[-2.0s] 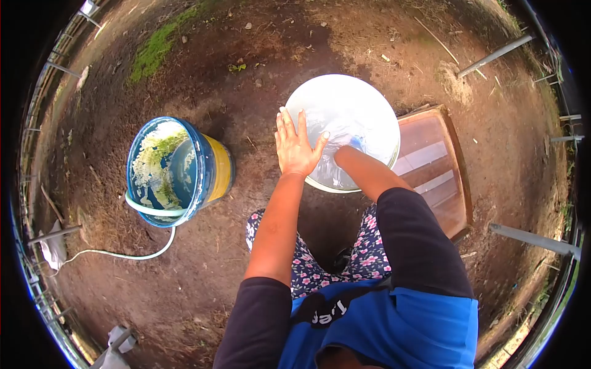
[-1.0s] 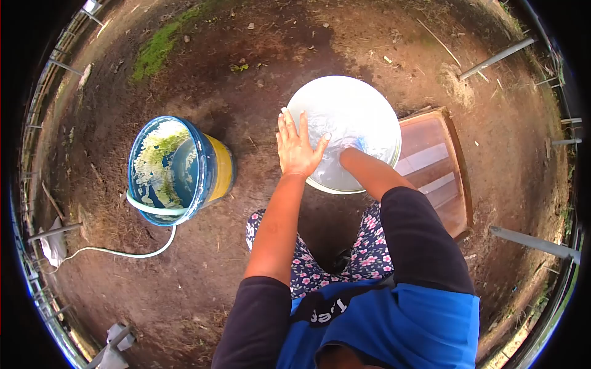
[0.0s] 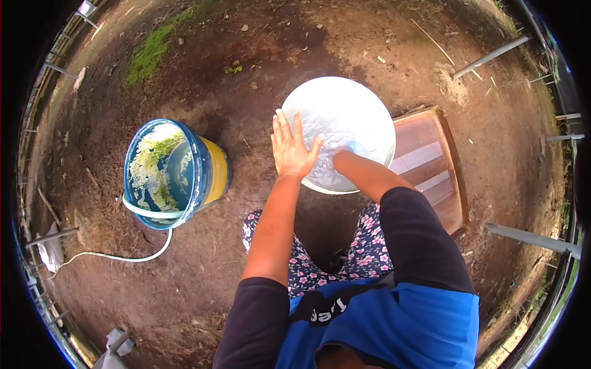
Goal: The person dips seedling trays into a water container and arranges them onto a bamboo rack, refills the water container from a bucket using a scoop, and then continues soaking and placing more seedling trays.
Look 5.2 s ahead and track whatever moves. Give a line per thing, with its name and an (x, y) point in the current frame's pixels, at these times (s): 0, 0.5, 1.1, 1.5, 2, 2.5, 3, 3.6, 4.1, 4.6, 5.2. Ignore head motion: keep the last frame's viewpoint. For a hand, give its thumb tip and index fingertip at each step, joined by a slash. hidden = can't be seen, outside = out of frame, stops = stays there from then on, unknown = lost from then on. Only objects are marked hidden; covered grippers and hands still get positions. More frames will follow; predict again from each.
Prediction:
blue plastic water scoop: (345, 148) (360, 153) (351, 149) (359, 145) (354, 161) (328, 138) (358, 111) (383, 67) (352, 107) (354, 126) (325, 119)
right hand: (326, 149)/(330, 146) (338, 158)/(341, 155) (328, 159)/(332, 156) (344, 158)/(348, 156) (338, 152)/(338, 160) (351, 144)/(353, 159) (384, 134)/(381, 134) (411, 123)/(417, 107) (376, 147)/(383, 131) (360, 155)/(366, 155) (342, 144)/(342, 157)

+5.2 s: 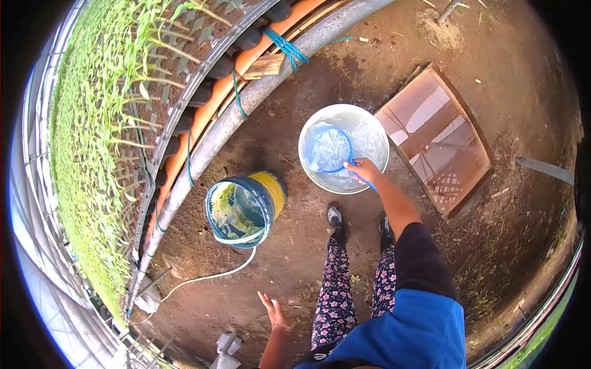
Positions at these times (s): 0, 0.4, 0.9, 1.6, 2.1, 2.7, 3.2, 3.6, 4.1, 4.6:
blue plastic water scoop: (329, 149) (349, 150) (439, 157) (461, 181) (471, 168) (346, 154) (340, 147) (356, 168) (338, 153) (342, 144)
left hand: (275, 300)/(258, 293) (251, 285)/(234, 274) (292, 235)/(281, 220) (317, 232)/(305, 223) unknown
right hand: (346, 165)/(350, 170) (366, 173)/(365, 181) (445, 183)/(440, 187) (452, 192)/(458, 196) (446, 188)/(454, 187) (359, 177)/(360, 173) (339, 161)/(341, 160) (349, 168)/(352, 162) (338, 161)/(344, 165) (356, 172)/(359, 166)

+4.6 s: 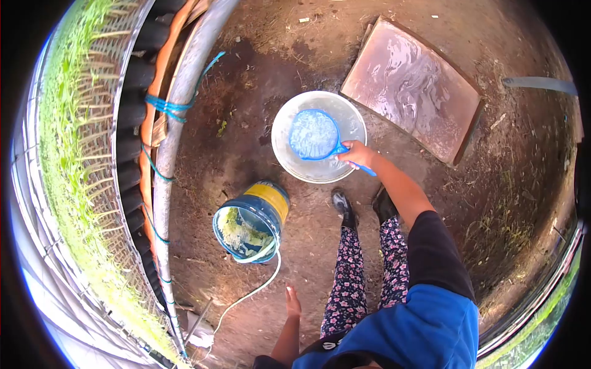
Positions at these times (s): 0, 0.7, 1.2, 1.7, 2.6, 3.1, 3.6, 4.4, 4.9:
blue plastic water scoop: (314, 135) (399, 122) (441, 130) (470, 143) (327, 143) (338, 134) stops
left hand: (289, 287)/(287, 283) (310, 270)/(301, 267) (328, 257)/(315, 255) (337, 253)/(321, 250) (268, 298)/(265, 287) (289, 266)/(289, 252) (489, 242)/(463, 225) (559, 233)/(546, 226) (552, 225)/(537, 222)
right hand: (338, 159)/(340, 150) (431, 151)/(430, 148) (450, 143)/(452, 146) (464, 151)/(469, 152) (337, 182)/(346, 166) (557, 260)/(554, 246) unknown

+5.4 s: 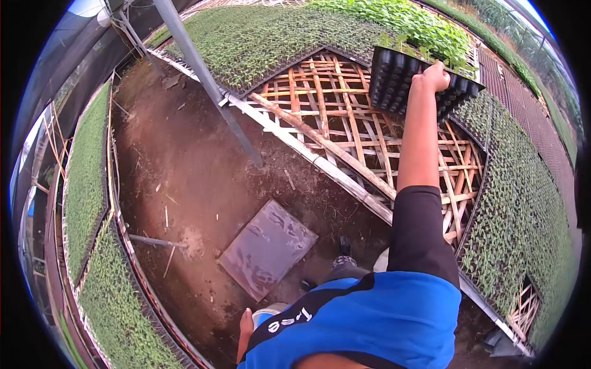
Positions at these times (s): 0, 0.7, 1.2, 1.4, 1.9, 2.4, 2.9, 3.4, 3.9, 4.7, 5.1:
black seedling tray: (414, 83) (401, 45) (247, 58) (143, 268) (218, 273) (249, 256) (255, 255) stops
left hand: (247, 310)/(251, 312) (259, 277)/(264, 275) (228, 229)/(246, 216) (178, 272)/(181, 257) (225, 298)/(223, 301) (240, 281)/(239, 283) (240, 281)/(239, 282) (242, 283)/(240, 283) (236, 281)/(238, 283) (233, 277)/(238, 280) (233, 276)/(238, 280)
right hand: (437, 63)/(437, 65) outside unknown

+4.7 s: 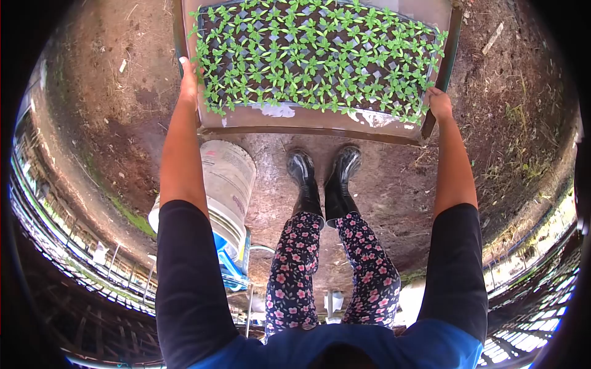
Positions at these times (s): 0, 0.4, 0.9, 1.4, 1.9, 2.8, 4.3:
black seedling tray: (316, 55) (317, 54) (315, 53) (350, 114) hidden hidden hidden
left hand: (183, 58)/(195, 62) (184, 56)/(195, 62) (188, 62)/(193, 66) (112, 135)/(102, 147) unknown
right hand: (431, 94)/(429, 88) (430, 91)/(429, 88) (434, 81)/(434, 81) (521, 168)/(524, 184) unknown

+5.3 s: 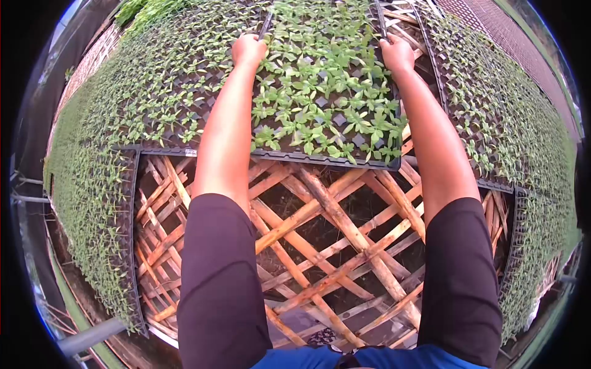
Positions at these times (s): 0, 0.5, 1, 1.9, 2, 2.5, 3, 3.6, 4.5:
black seedling tray: (469, 97) (469, 97) (484, 95) (569, 170) hidden hidden outside (280, 357) (281, 330)
left hand: (261, 42)/(259, 40) (269, 84)/(279, 60) (276, 326)/(279, 313) outside outside outside outside outside (282, 360)/(280, 360)
right hand: (381, 43)/(384, 37) (463, 206)/(459, 202) (504, 165)/(500, 165) unknown

